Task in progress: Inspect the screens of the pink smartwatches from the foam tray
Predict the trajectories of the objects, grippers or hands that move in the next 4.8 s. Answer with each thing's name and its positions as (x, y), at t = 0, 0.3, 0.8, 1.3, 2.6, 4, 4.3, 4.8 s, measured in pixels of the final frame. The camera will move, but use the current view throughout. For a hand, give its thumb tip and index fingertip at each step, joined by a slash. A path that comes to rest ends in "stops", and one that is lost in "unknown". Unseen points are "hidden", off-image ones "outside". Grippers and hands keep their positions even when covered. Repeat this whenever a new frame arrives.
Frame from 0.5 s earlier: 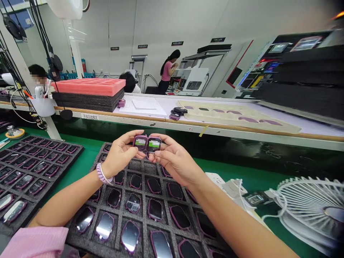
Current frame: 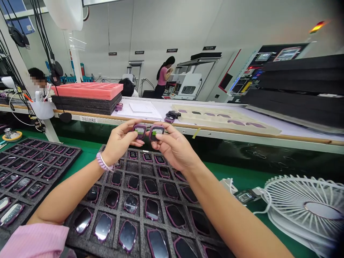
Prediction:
pink smartwatch: (140, 131) (143, 108) (143, 114) (141, 113) (141, 112) (134, 113) stops
pink smartwatch: (157, 133) (164, 108) (169, 115) (167, 115) (168, 116) (168, 117) stops
left hand: (139, 134)/(143, 121) (139, 111)/(145, 97) (146, 122)/(145, 105) (147, 121)/(144, 103) (146, 121)/(143, 101) (139, 120)/(136, 102) (139, 119)/(135, 101) (141, 118)/(138, 103)
right hand: (154, 136)/(155, 125) (164, 113)/(163, 102) (166, 122)/(167, 107) (164, 124)/(165, 108) (166, 124)/(167, 108) (165, 124)/(166, 110) (165, 125)/(166, 109) (166, 121)/(164, 111)

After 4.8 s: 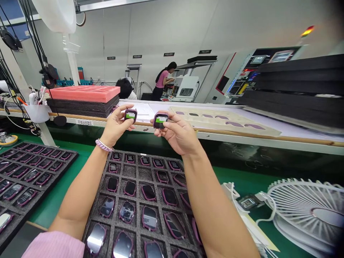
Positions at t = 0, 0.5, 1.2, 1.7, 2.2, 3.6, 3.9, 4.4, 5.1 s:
pink smartwatch: (130, 115) (131, 116) (131, 115) hidden hidden (129, 172) stops
pink smartwatch: (161, 121) (161, 121) (163, 120) (180, 113) (210, 101) (145, 175) stops
pink smartwatch: (163, 176) (163, 176) (163, 176) (163, 176) (163, 176) (163, 176) (159, 168) (152, 156) (119, 152)
pink smartwatch: (181, 180) (181, 180) (181, 180) (181, 180) (181, 180) (178, 180) (184, 182) (185, 164) (131, 155)
left hand: (135, 121)/(133, 106) (133, 120)/(133, 106) (131, 115)/(132, 103) unknown

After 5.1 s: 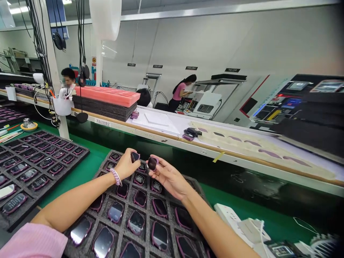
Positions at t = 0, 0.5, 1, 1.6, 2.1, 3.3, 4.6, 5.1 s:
pink smartwatch: (135, 158) (136, 162) (139, 165) (139, 163) (139, 163) (138, 164) (139, 164) (142, 165)
pink smartwatch: (152, 163) (160, 169) (163, 171) stops
left hand: (138, 161)/(136, 152) (138, 167)/(139, 157) (142, 168)/(141, 158) (141, 167)/(141, 157) (141, 168)/(142, 158) (141, 167)/(141, 158) (141, 168)/(141, 158) (145, 164)/(142, 158)
right hand: (156, 164)/(151, 156) (163, 171)/(156, 161) (165, 173)/(157, 162) (166, 175)/(159, 163) (166, 175)/(159, 163) (166, 176)/(159, 163) (166, 177)/(158, 165) (164, 170)/(156, 165)

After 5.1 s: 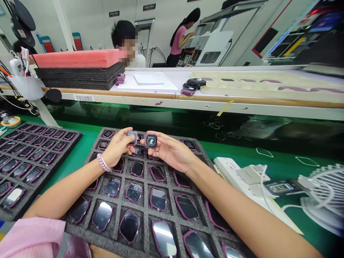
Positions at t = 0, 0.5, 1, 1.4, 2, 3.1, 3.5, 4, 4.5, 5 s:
left hand: (135, 136)/(133, 129) (137, 138)/(136, 126) (137, 143)/(137, 133) (138, 143)/(137, 134) (138, 144)/(137, 132) (136, 139)/(132, 129) stops
right hand: (155, 137)/(147, 134) (153, 143)/(149, 134) (153, 143)/(149, 135) (153, 146)/(149, 136) (153, 149)/(149, 134) (157, 148)/(150, 134) (156, 148)/(150, 133) stops

